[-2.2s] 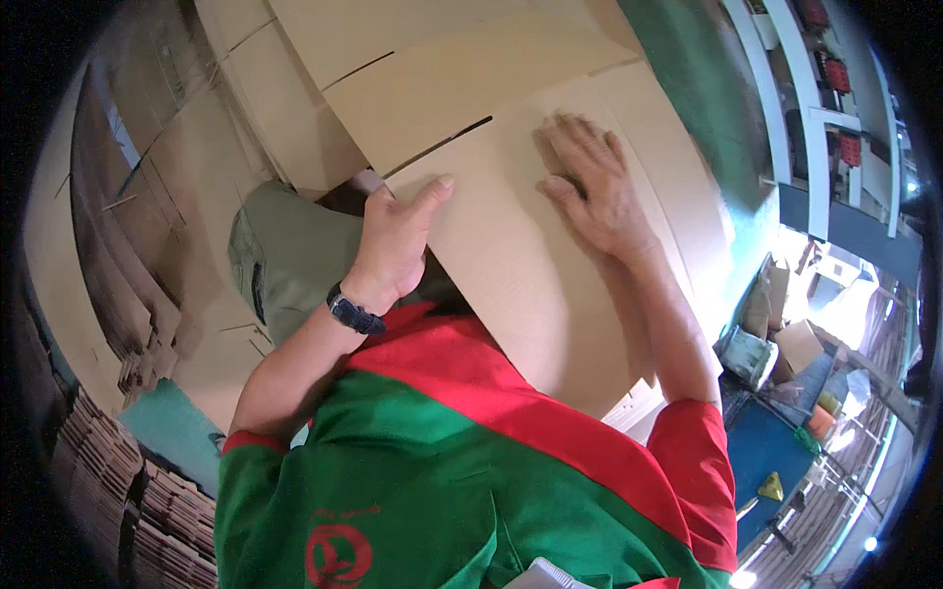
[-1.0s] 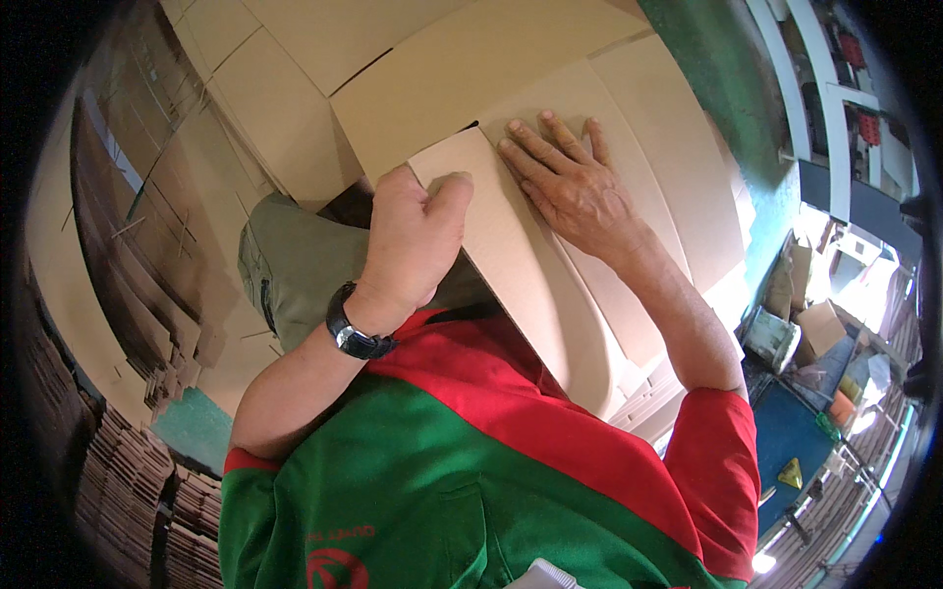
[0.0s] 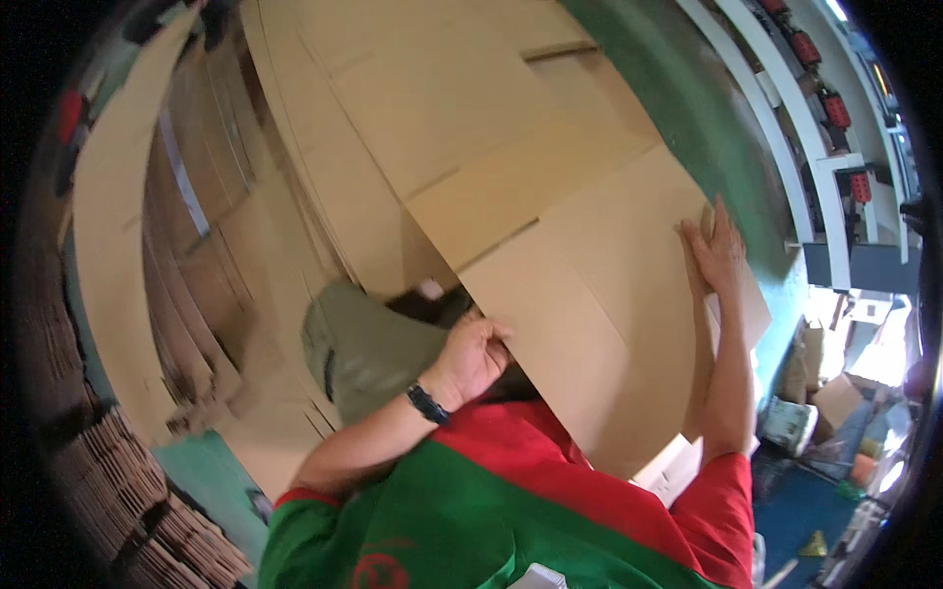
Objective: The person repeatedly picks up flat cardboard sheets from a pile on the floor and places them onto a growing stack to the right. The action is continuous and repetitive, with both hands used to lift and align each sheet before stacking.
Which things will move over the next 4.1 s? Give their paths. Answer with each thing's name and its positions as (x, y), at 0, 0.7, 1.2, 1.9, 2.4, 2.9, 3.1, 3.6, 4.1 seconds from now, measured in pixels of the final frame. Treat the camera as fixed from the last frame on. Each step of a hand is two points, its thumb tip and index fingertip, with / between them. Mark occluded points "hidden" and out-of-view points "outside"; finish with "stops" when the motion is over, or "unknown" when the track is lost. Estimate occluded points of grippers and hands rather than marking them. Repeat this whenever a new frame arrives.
flat slotted cardboard sheet: (494, 155) (653, 183) (731, 227) (743, 330) (646, 384) (454, 558) stops
flat slotted cardboard sheet: (115, 221) (115, 221) (115, 221) (115, 221) (115, 221) (115, 221) (86, 349) (133, 283) (281, 111)
left hand: (512, 329)/(522, 296) (459, 146)/(486, 152) (505, 115)/(519, 115) (652, 180)/(631, 167) (359, 151)/(356, 141) (187, 387)/(198, 376) (164, 375)/(172, 365) (276, 337)/(276, 332) (259, 346)/(265, 336)
right hand: (681, 226)/(707, 198) (887, 262)/(897, 247) (900, 331)/(908, 316) (795, 496)/(798, 491) (606, 520)/(607, 526) (700, 337)/(712, 332) (660, 217)/(666, 217) (285, 291)/(292, 280) (440, 130)/(438, 120)

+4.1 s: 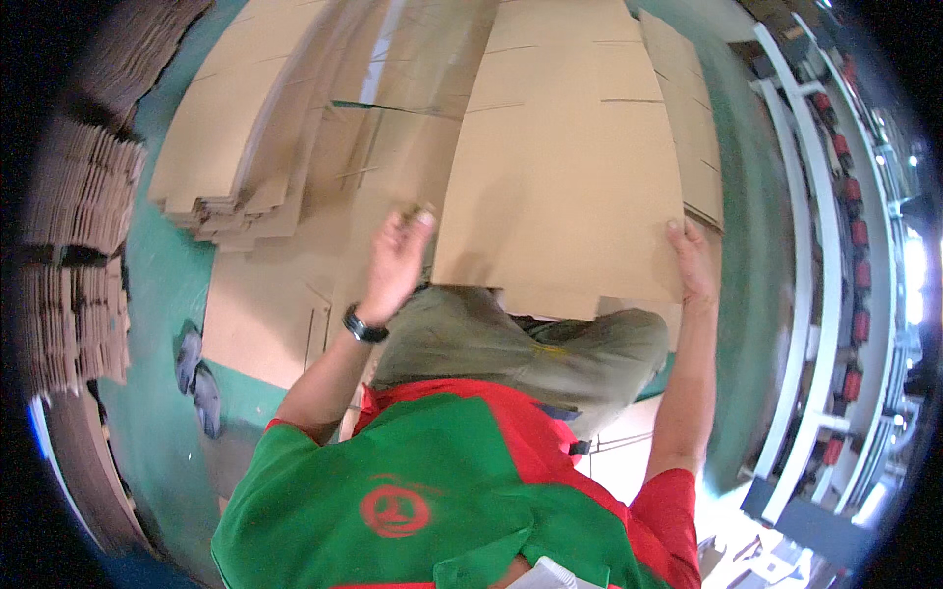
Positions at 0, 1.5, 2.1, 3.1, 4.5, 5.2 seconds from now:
flat slotted cardboard sheet: (567, 103) (699, 461) (656, 455) stops
flat slotted cardboard sheet: (228, 81) (228, 81) (228, 81) (287, 43) (576, 147) (772, 426)
left hand: (436, 228)/(437, 226) (647, 383)/(645, 373) (415, 190)/(420, 190) (223, 176)/(226, 193) (454, 233)/(440, 232) (666, 362)/(665, 360)
right hand: (668, 224)/(663, 215) (755, 512)/(752, 515) (541, 584)/(528, 578) (685, 418)/(695, 413) (668, 266)/(663, 264) (718, 568)/(716, 560)

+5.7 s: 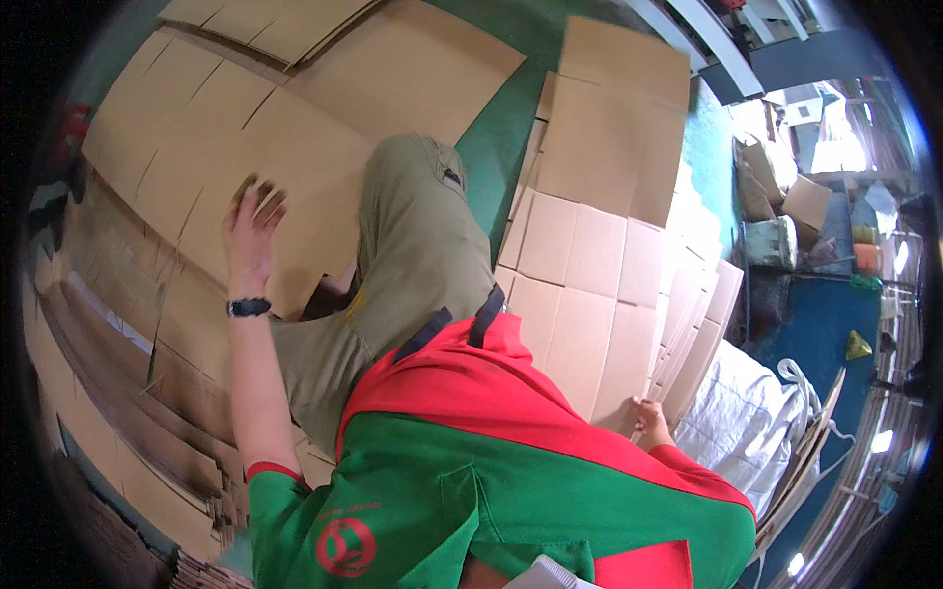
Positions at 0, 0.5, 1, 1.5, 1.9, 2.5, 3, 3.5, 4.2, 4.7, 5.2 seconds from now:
flat slotted cardboard sheet: (601, 236) (454, 354) stops
flat slotted cardboard sheet: (96, 434) (96, 434) (96, 434) (117, 538) (114, 468) (140, 396) (143, 375) (149, 360) (193, 209) (231, 104) (226, 94)
flat slotted cardboard sheet: hidden hidden hidden hidden hidden hidden hidden hidden (171, 404) (169, 371) (158, 343)
left hand: (249, 194)/(255, 180) (250, 452)/(241, 453) (224, 525)/(227, 523) (206, 519)/(209, 516) (205, 419)/(206, 411) (246, 455)/(236, 463) (257, 445)/(262, 444) (249, 447)/(254, 443) (246, 438)/(243, 433) (246, 450)/(240, 445) (254, 405)/(250, 398)
right hand: (633, 400)/(631, 406) (637, 359)/(644, 357) (561, 141)/(570, 129) (489, 132)/(492, 114) (290, 258)/(281, 245) (210, 294)/(218, 288) (221, 272)/(223, 246) (201, 254)/(201, 234) (296, 83)/(290, 75) (377, 20)/(368, 16) (377, 10)/(372, 6)

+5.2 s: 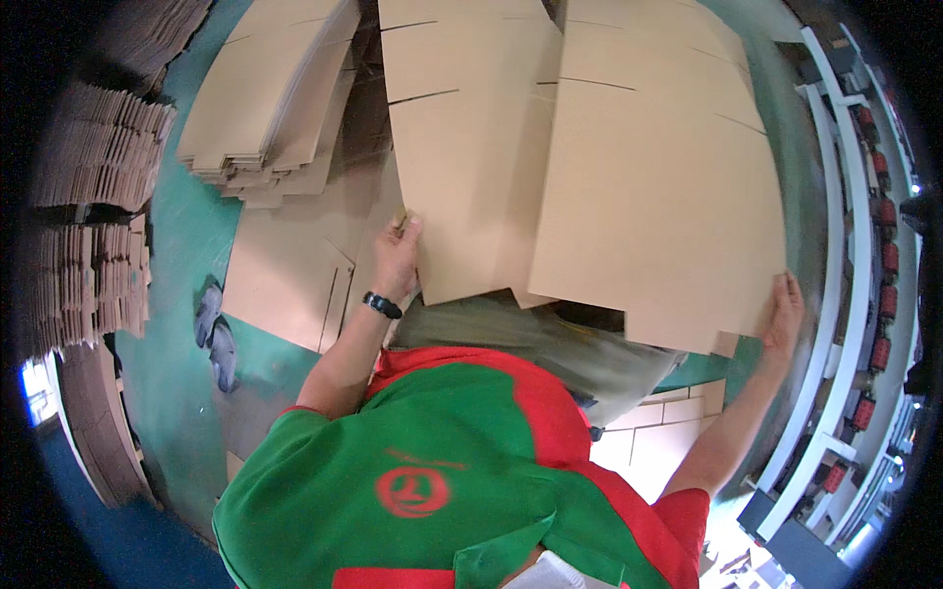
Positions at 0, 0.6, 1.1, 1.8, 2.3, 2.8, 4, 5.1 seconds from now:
flat slotted cardboard sheet: (656, 110) (643, 144) (592, 170) (625, 183) (681, 164) (772, 486) (687, 491) (687, 491)
flat slotted cardboard sheet: (469, 96) (521, 138) (588, 179) (628, 192) (693, 173) (754, 470) hidden hidden
flat slotted cardboard sheet: (250, 66) (250, 66) (250, 66) (250, 66) (250, 66) (250, 66) (250, 66) outside
left hand: (419, 220)/(422, 212) (518, 268)/(522, 258) (535, 281)/(539, 268) (524, 177)/(526, 187) (539, 151)/(543, 154) (718, 365)/(712, 350) (303, 164)/(308, 169) (303, 102)/(307, 99)
right hand: (779, 277)/(778, 266) (749, 293)/(746, 287) (726, 281)/(731, 282) (790, 269)/(798, 277) (851, 362)/(848, 391) (799, 548)/(794, 549) (657, 473)/(656, 479) (574, 294)/(583, 283)

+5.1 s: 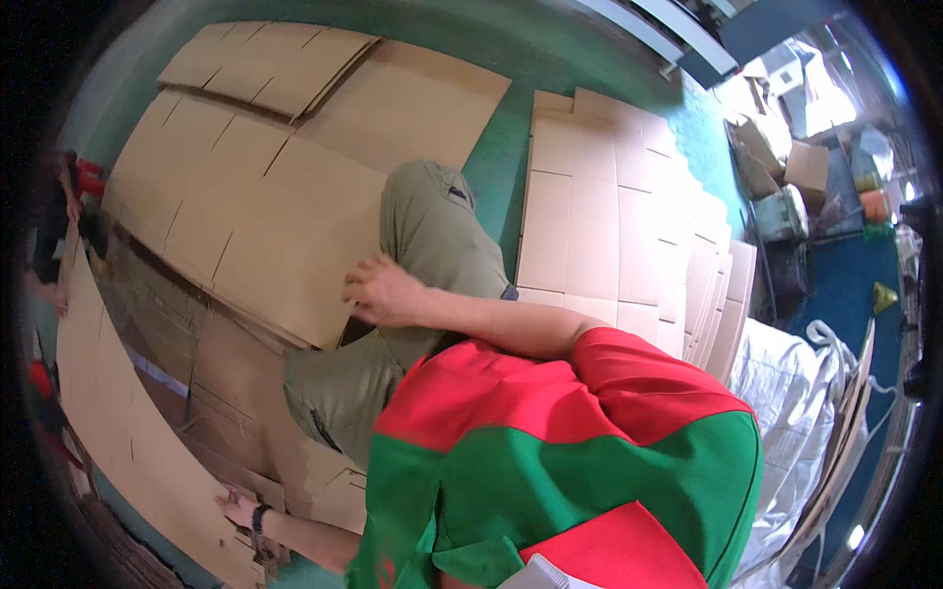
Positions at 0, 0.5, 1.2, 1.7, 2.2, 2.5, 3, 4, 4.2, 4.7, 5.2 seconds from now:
flat slotted cardboard sheet: (125, 420) (165, 292) (211, 270) (211, 199) (274, 102) (315, 99) (405, 106) (535, 102) (568, 124) (616, 198) (593, 223)
left hand: (210, 491)/(209, 486) (315, 307)/(322, 298) (275, 386)/(279, 385) (330, 325)/(331, 318) (278, 237)/(283, 228) (339, 222)/(333, 211) (376, 237)/(370, 226) (342, 273)/(345, 263) (295, 303)/(295, 293) (232, 339)/(236, 332) (245, 484)/(248, 477)
right hand: (359, 307)/(350, 295) (294, 269)/(304, 258) (353, 214)/(354, 209) (398, 93)/(392, 85) (619, 5)/outside (661, 27)/(643, 10) outside (667, 37)/(674, 43) (736, 140)/(738, 144) (758, 230)/(757, 239) (725, 252)/(729, 254)

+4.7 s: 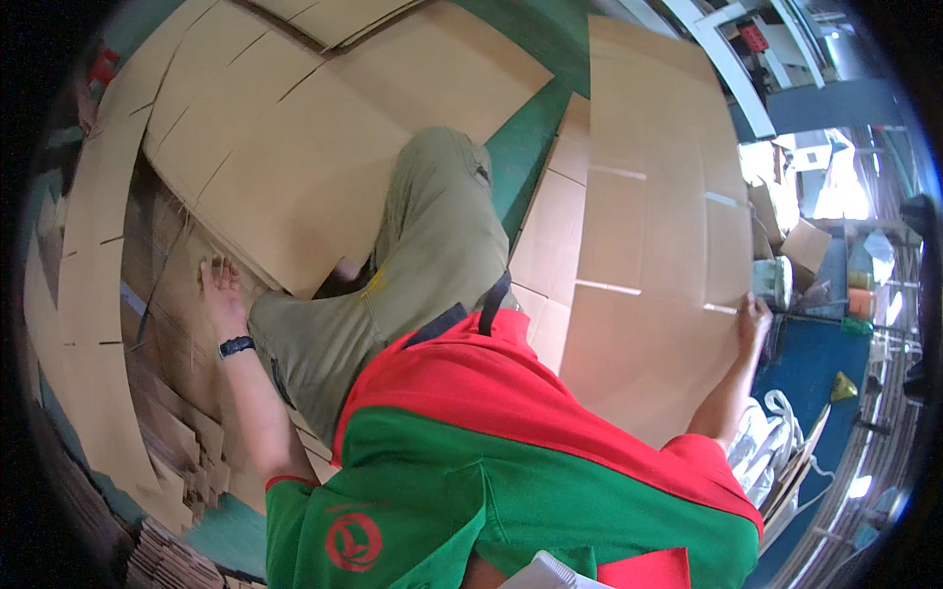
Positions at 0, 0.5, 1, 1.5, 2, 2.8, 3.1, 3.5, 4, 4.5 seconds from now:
flat slotted cardboard sheet: (656, 236) (602, 251) (631, 272) (572, 245) stops
flat slotted cardboard sheet: (91, 280) (91, 280) (91, 280) (91, 280) (75, 386) (55, 334) (59, 329) (72, 320) (79, 273) (161, 207)
left hand: (204, 266)/(210, 259) (186, 420)/(190, 412) (157, 419)/(160, 408) (186, 427)/(177, 440) (163, 467)/(168, 458) (128, 439)/(129, 425) (124, 423)/(133, 412) (146, 417)/(149, 400) (170, 365)/(172, 345) (326, 274)/(339, 272)
right hand: (750, 293)/(746, 301) (710, 303)/(713, 306) (688, 330)/(688, 336) (640, 358)/(649, 364) (611, 203)/(617, 197) (561, 162)/(563, 151) (410, 164)/(401, 146) (410, 187)/(403, 172) (253, 243)/(258, 236) (248, 250)/(252, 246)

